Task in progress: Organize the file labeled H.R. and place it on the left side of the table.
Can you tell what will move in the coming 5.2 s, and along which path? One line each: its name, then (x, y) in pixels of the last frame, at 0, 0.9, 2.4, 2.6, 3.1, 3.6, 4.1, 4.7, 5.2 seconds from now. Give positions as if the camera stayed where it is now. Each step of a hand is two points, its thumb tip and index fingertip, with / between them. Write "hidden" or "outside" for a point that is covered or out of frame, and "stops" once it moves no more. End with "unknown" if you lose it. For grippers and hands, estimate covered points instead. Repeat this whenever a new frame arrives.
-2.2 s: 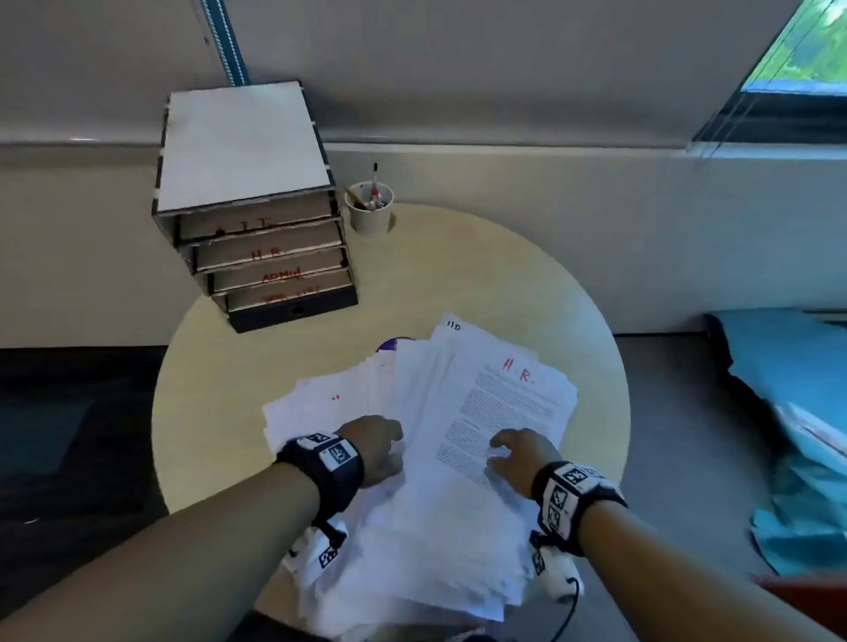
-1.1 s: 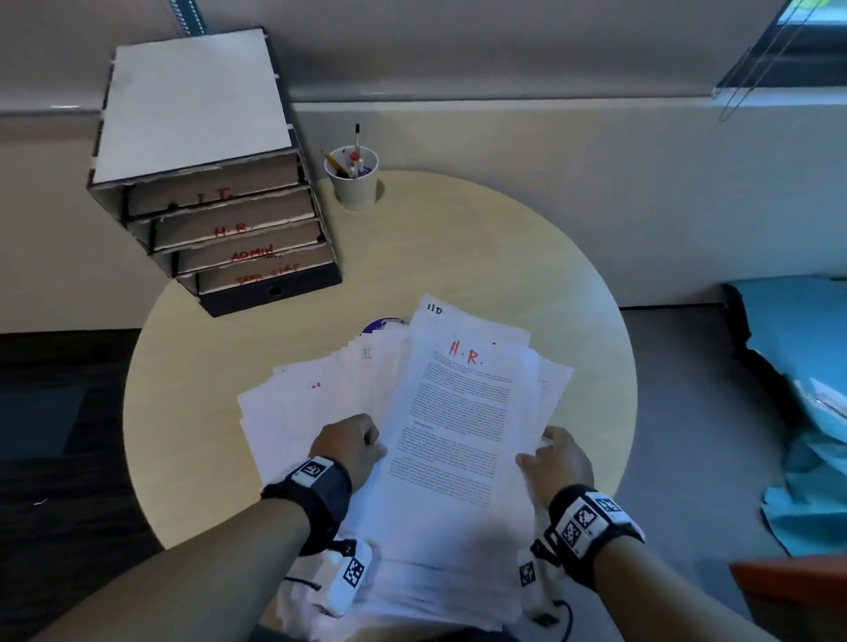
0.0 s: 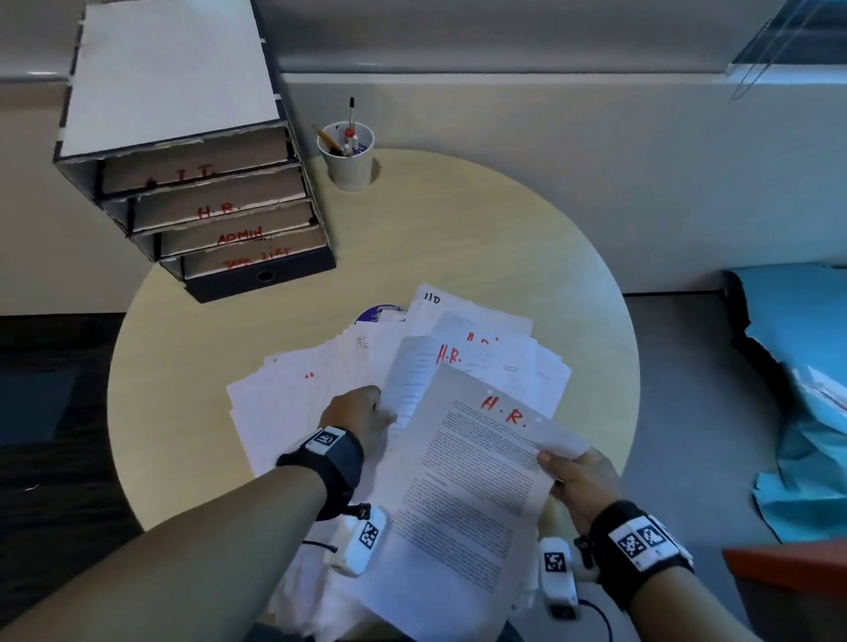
H.R. paper stack: (463, 503) (453, 511) (467, 519) (487, 525) (479, 521) stops
left hand: (390, 408)/(376, 420) (390, 407)/(398, 395) (427, 328)/(430, 326) (423, 345)/(413, 339) (428, 347)/(433, 351) (403, 374)/(417, 350) (409, 411)/(425, 416) (392, 390)/(409, 352) (413, 404)/(414, 407)
right hand: (541, 460)/(536, 445) (509, 439)/(517, 423) (542, 460)/(540, 453) (546, 450)/(553, 453) (535, 447)/(537, 437) (524, 462)/(519, 448) (538, 454)/(535, 418) (534, 459)/(530, 434) (533, 458)/(540, 409)

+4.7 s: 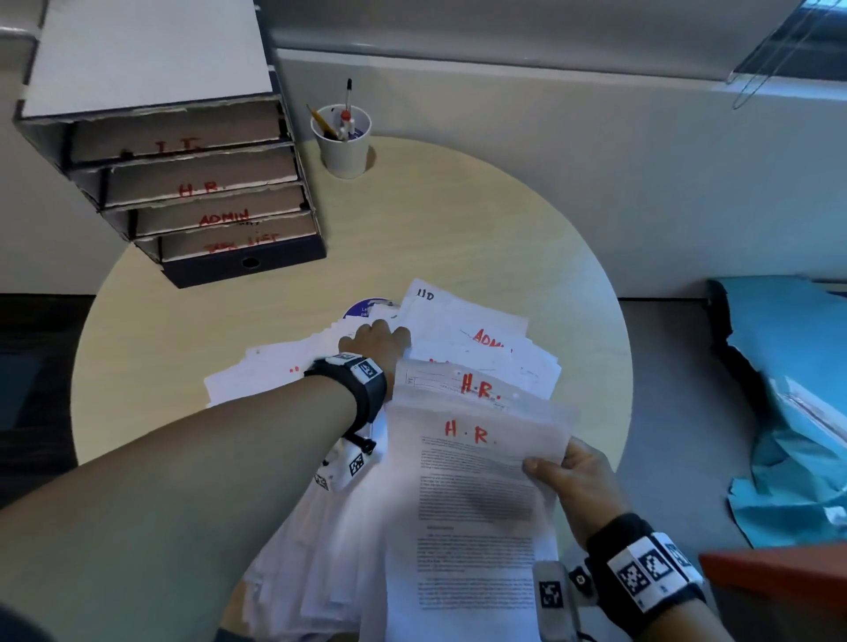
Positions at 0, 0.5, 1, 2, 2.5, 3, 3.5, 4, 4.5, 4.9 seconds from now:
H.R. paper stack: (474, 523) (474, 527) (466, 539) (470, 537) (471, 527) (472, 508) (412, 422) (394, 369) (386, 287) (380, 335)
left hand: (381, 388)/(401, 349) (405, 404)/(406, 408) (404, 378)/(407, 347) (404, 356)/(405, 344) (402, 391)/(407, 391) (380, 345)/(386, 370) (362, 390)/(357, 395) (244, 349)/(191, 270) (283, 331)/(278, 293) (319, 363)/(307, 311)
right hand: (528, 465)/(524, 439) (527, 464)/(535, 413) (529, 459)/(539, 420) (528, 459)/(527, 440) (516, 467)/(525, 469) (528, 436)/(529, 420) (477, 379)/(504, 310) (476, 391)/(491, 393) (418, 371)/(427, 355) (422, 379)/(428, 361)

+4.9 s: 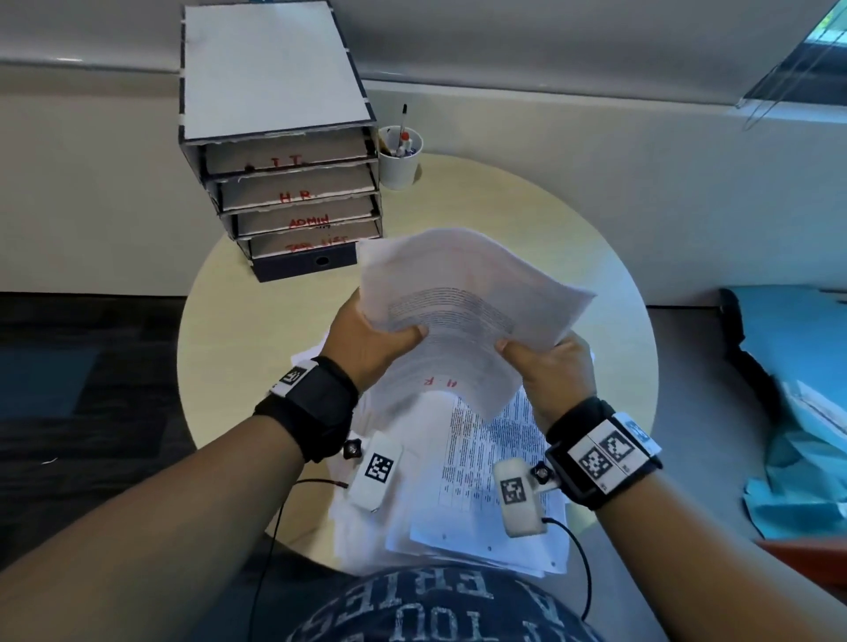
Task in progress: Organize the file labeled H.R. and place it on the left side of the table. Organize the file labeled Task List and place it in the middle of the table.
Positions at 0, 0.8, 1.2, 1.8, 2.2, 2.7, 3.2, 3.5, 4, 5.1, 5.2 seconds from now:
H.R. paper stack: (457, 315) (383, 360) (284, 405) (220, 380) (227, 370) stops
Task List paper stack: (483, 463) (483, 463) (483, 463) (483, 463) (483, 463) (483, 463) (492, 439) (470, 439) (441, 420) (483, 470) (484, 472)
left hand: (427, 328)/(408, 292) (308, 335)/(324, 302) (185, 406)/(183, 390) (185, 429)/(194, 450) (202, 423)/(203, 446) (308, 446)/(302, 444) (452, 428)/(420, 385) (404, 410)/(377, 410) (386, 397)/(391, 395) (410, 354)/(415, 349) (415, 351)/(410, 348)
right hand: (499, 347)/(506, 331) (435, 314)/(407, 320) (350, 313)/(338, 275) (458, 437)/(461, 402) (459, 437)/(461, 396) (510, 428)/(555, 400) (518, 427)/(552, 404) (519, 413)/(527, 421) (513, 399)/(544, 374) (530, 436)/(530, 435) (528, 435)/(526, 433)

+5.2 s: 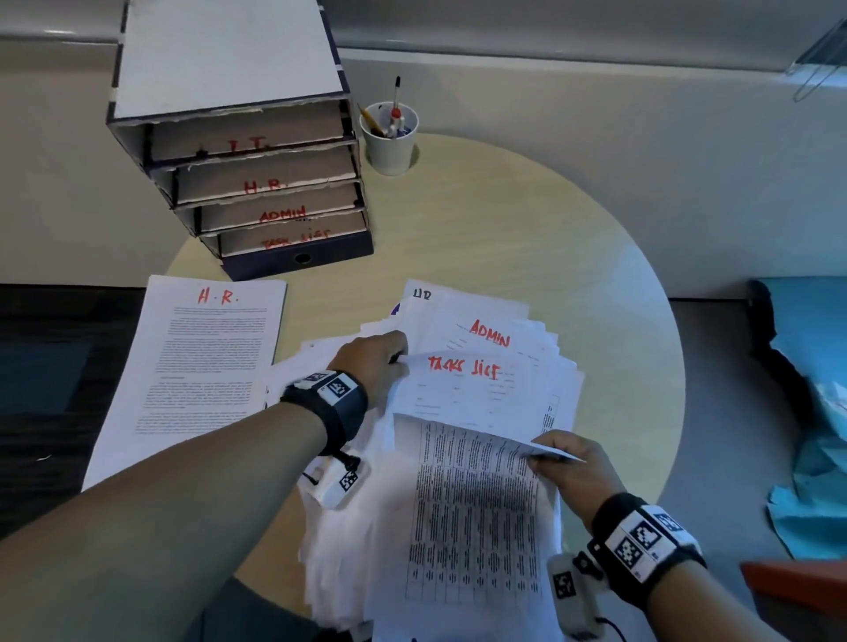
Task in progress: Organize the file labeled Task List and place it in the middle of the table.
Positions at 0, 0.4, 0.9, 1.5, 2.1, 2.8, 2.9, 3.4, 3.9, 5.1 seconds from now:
Task List paper stack: (476, 516) (469, 477) (480, 531) (484, 513) (491, 529) (487, 442) (489, 433) (460, 418) (449, 271) (490, 324)
left hand: (401, 365)/(396, 362) (402, 366)/(400, 374) (396, 412)/(414, 399) (396, 396)/(374, 411) (406, 403)/(382, 355) (424, 417)/(402, 397) (429, 425)/(414, 406) (440, 362)/(453, 367) (385, 300)/(383, 281) (422, 316)/(430, 319)
right hand: (531, 465)/(529, 465) (523, 426)/(526, 395) (550, 499)/(543, 479) (550, 460)/(551, 435) (556, 467)/(569, 427) (549, 419)/(540, 392) (551, 415)/(544, 387) (485, 375)/(471, 362) (524, 325)/(527, 318) (557, 322)/(556, 329)

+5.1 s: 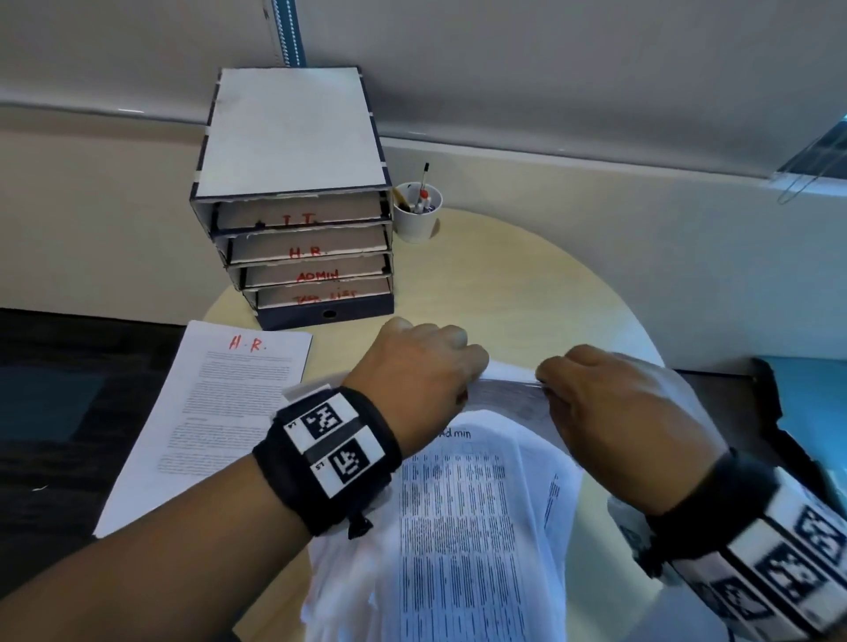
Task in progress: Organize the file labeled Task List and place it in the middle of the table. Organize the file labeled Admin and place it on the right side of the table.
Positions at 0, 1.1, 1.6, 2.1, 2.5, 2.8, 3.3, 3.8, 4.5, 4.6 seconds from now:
Task List paper stack: (506, 397) (449, 304) stops
Admin paper stack: (463, 536) (463, 536) (463, 536) (445, 545) (442, 552) (475, 575) (483, 569) (481, 553) (498, 562) (500, 562)
left hand: (445, 385)/(453, 389) (378, 519)/(398, 464) (379, 515)/(395, 468) (405, 487)/(374, 452) (391, 494)/(376, 495) (411, 506)/(411, 510) (424, 492)/(421, 473) (405, 481)/(395, 489) (396, 473)/(406, 462) (421, 484)/(395, 453)
right hand: (565, 400)/(565, 407) (494, 338)/(493, 343) (516, 333)/(534, 326) (492, 509)/(518, 464) (488, 504)/(515, 462) (532, 516)/(535, 492) (535, 520)/(561, 536) (539, 516)/(539, 507) (560, 509)/(553, 497) (562, 511)/(563, 491)

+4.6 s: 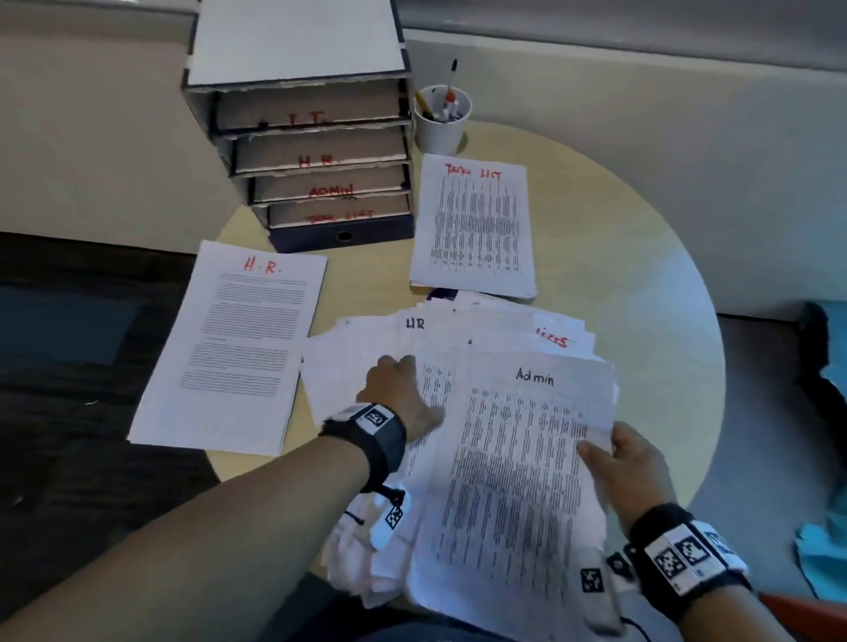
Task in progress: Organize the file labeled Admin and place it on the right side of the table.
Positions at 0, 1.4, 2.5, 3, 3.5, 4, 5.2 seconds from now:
Admin paper stack: (513, 487) (509, 503) (488, 506) (491, 498) (497, 488) (481, 405) (504, 279)
left hand: (438, 409)/(412, 379) (410, 382)/(397, 384) (371, 366)/(379, 341) (389, 390)/(392, 362) (422, 369)/(433, 377) (429, 399)/(412, 401) (407, 307)/(415, 295)
right hand: (583, 441)/(585, 422) (574, 459)/(568, 449) (552, 456)/(551, 440) (554, 446)/(550, 431) (555, 435)/(561, 424) (531, 421)/(527, 403) (536, 344)/(544, 348)

